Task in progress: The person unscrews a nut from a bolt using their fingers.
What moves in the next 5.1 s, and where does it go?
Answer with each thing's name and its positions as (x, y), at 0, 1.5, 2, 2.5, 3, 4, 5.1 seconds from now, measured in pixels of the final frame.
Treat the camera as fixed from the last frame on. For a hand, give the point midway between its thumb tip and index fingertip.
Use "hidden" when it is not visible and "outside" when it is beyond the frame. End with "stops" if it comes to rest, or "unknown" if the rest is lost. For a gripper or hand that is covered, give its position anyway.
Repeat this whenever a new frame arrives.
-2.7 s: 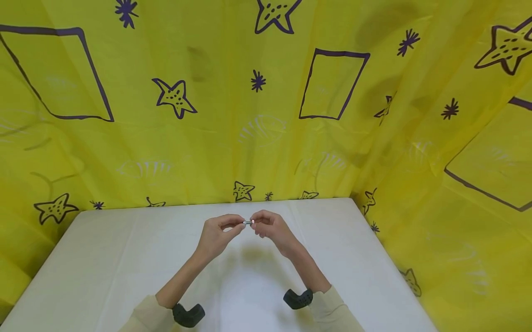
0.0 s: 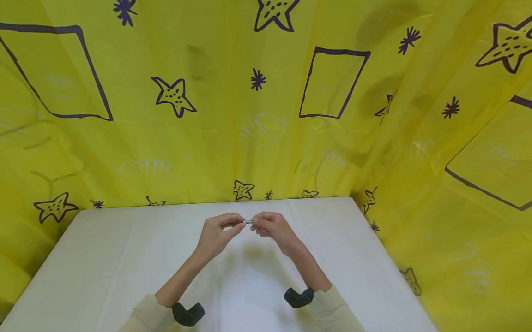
small silver nut: (253, 222) (254, 222) (253, 222) (253, 223) (252, 222) (255, 222) (262, 231)
right hand: (255, 222) (256, 224) (256, 223) (254, 224) (253, 224) (257, 223) (264, 232)

